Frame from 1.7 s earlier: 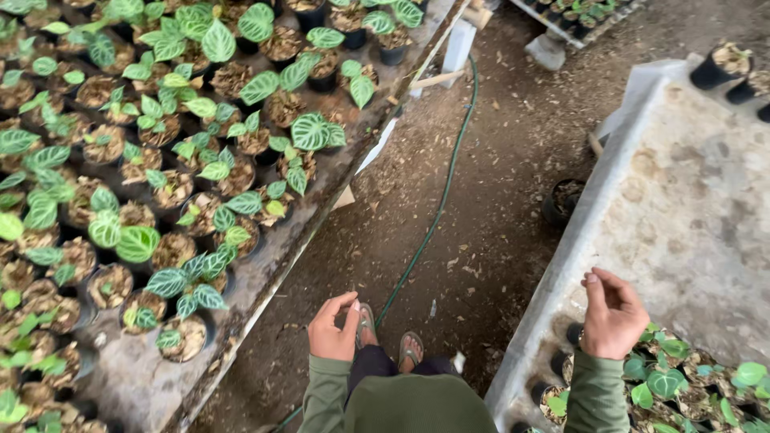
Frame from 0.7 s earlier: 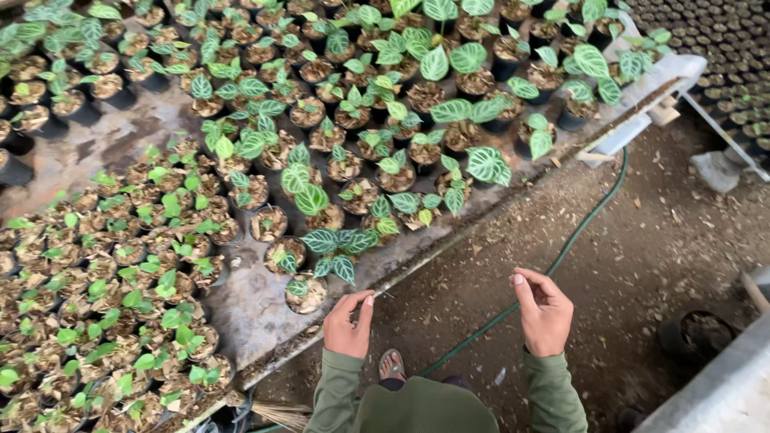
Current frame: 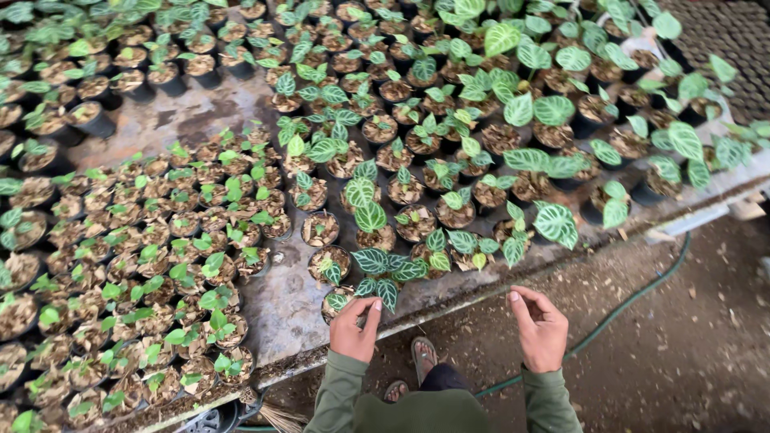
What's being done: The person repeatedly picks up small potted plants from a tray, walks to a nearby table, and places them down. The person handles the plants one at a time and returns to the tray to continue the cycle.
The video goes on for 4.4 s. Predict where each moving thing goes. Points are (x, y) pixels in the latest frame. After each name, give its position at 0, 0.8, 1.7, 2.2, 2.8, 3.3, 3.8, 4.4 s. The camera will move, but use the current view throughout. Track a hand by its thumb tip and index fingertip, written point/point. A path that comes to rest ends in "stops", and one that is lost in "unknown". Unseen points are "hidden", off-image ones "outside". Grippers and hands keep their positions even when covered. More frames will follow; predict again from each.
small black pot with several small green leaves: (250, 260) (250, 260) (250, 260) (250, 260) (250, 260) (246, 279) (248, 276) (259, 248)
left hand: (377, 304)/(377, 300) (388, 293)/(382, 287) (318, 309)/(318, 307) (294, 312)/(288, 310) (273, 303)/(260, 309) (273, 307)/(264, 309) (275, 307)/(266, 309) (289, 285)/(281, 280)
right hand: (515, 296)/(515, 287) (470, 236)/(465, 229) (384, 249)/(379, 244) (329, 261)/(327, 258) (316, 273)/(315, 271) (320, 274)/(318, 271) (317, 276)/(315, 272) (321, 287)/(318, 244)

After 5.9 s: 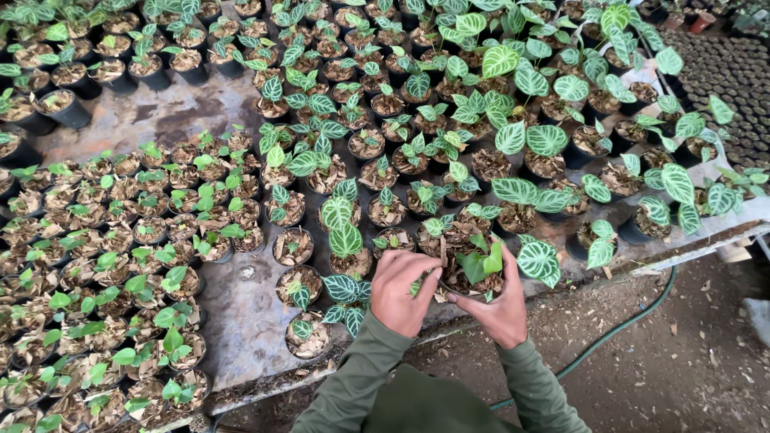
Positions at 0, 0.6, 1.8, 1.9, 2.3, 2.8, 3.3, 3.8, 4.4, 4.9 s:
small black pot with several small green leaves: (473, 268) (458, 280) (533, 409) (557, 427) outside outside outside outside outside outside
left hand: (438, 272)/(436, 260) (415, 303)/(410, 277) (496, 393)/(508, 357) (518, 406)/(530, 372) outside outside outside outside outside outside
right hand: (450, 297)/(492, 238) (435, 309)/(485, 250) (493, 423)/(581, 409) outside/(606, 430) outside outside outside outside outside outside

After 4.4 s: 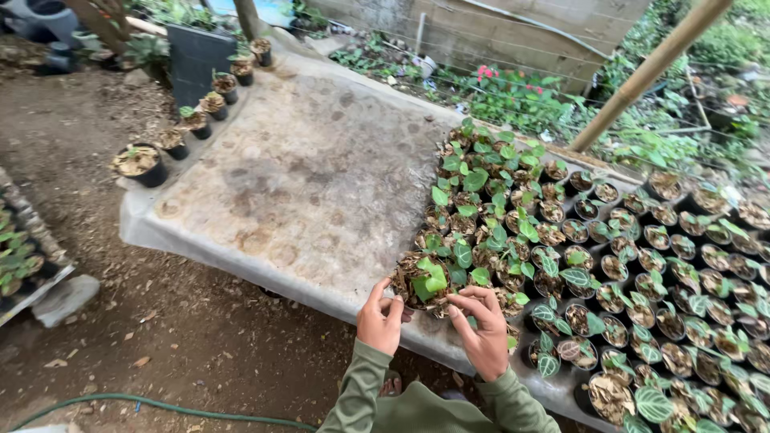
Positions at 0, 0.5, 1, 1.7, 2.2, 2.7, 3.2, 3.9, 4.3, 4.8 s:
small black pot with several small green leaves: (422, 280) (395, 244) (389, 253) (397, 257) (403, 259) (404, 273) stops
left hand: (398, 297)/(390, 278) (379, 263)/(371, 248) (376, 268)/(371, 254) (387, 270)/(381, 257) (397, 271)/(387, 258) (386, 273)/(386, 281) (378, 274)/(380, 278) (423, 292)/(427, 288) (421, 349)/(404, 339) outside
right hand: (451, 310)/(450, 296) (464, 264)/(463, 257) (474, 261)/(474, 255) (488, 270)/(488, 266) (487, 269)/(487, 265) (465, 257)/(460, 257) (437, 261)/(428, 260) (484, 284)/(473, 273) (481, 338)/(473, 298) outside/(432, 413)

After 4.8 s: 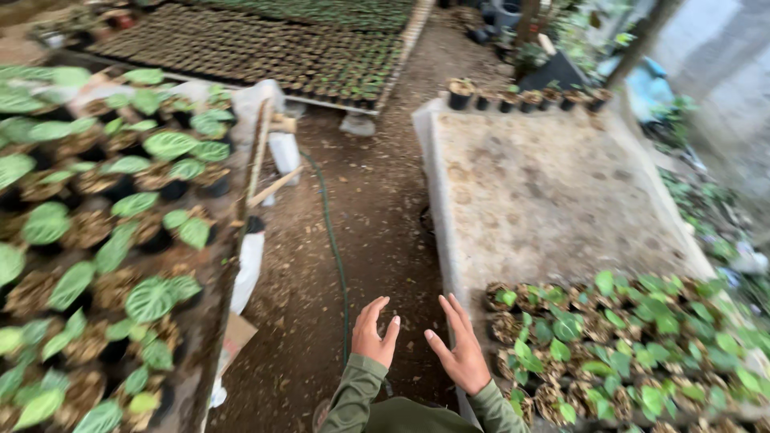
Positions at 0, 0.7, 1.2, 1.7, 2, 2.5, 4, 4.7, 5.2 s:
left hand: (395, 319)/(384, 299) outside outside outside outside outside outside outside outside
right hand: (428, 335)/(443, 296) (288, 421)/(284, 370) outside outside outside outside outside outside outside

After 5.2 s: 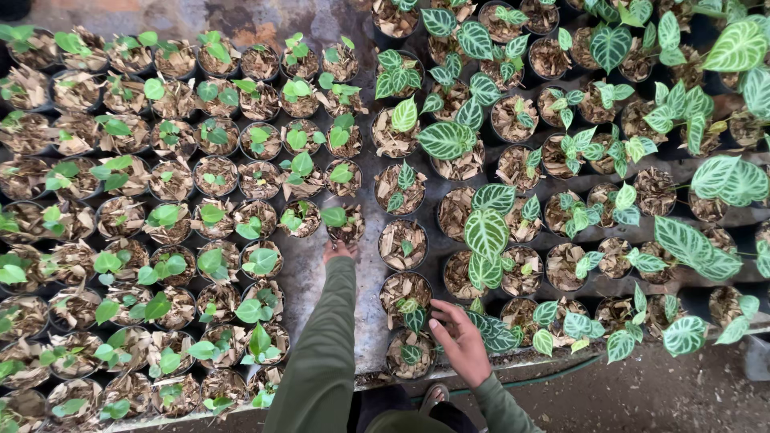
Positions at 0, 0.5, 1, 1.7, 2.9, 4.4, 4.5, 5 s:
small black pot with one large heart-shaped leaf: (344, 225) (366, 244) (495, 351) outside outside outside outside outside
left hand: (340, 236)/(329, 234) (352, 248)/(347, 238) (424, 300)/(411, 274) outside/(613, 394) outside outside outside outside
right hand: (432, 325)/(432, 303) (441, 333)/(441, 307) (495, 372)/(512, 326) outside outside outside outside outside

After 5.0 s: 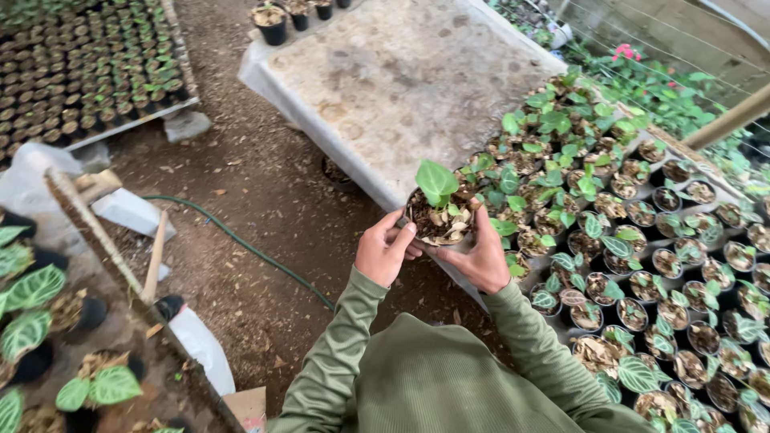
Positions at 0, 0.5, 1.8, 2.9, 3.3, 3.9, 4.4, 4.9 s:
small black pot with one large heart-shaped leaf: (440, 216) (430, 199) (489, 83) (516, 64) (523, 62) (527, 62) (523, 68) (523, 68)
left hand: (411, 227)/(408, 209) (408, 208)/(406, 193) (475, 69)/(473, 68) (511, 55)/(508, 52) (518, 58)/(515, 55) (524, 57)/(521, 55) (488, 71)/(490, 76) (488, 66)/(491, 72)
right hand: (434, 249)/(459, 198) (503, 219)/(512, 194) (541, 81)/(546, 75) (545, 89)/(548, 88) (533, 120)/(536, 119) (525, 139)/(527, 138) (524, 117)/(527, 115) (517, 104)/(519, 103)

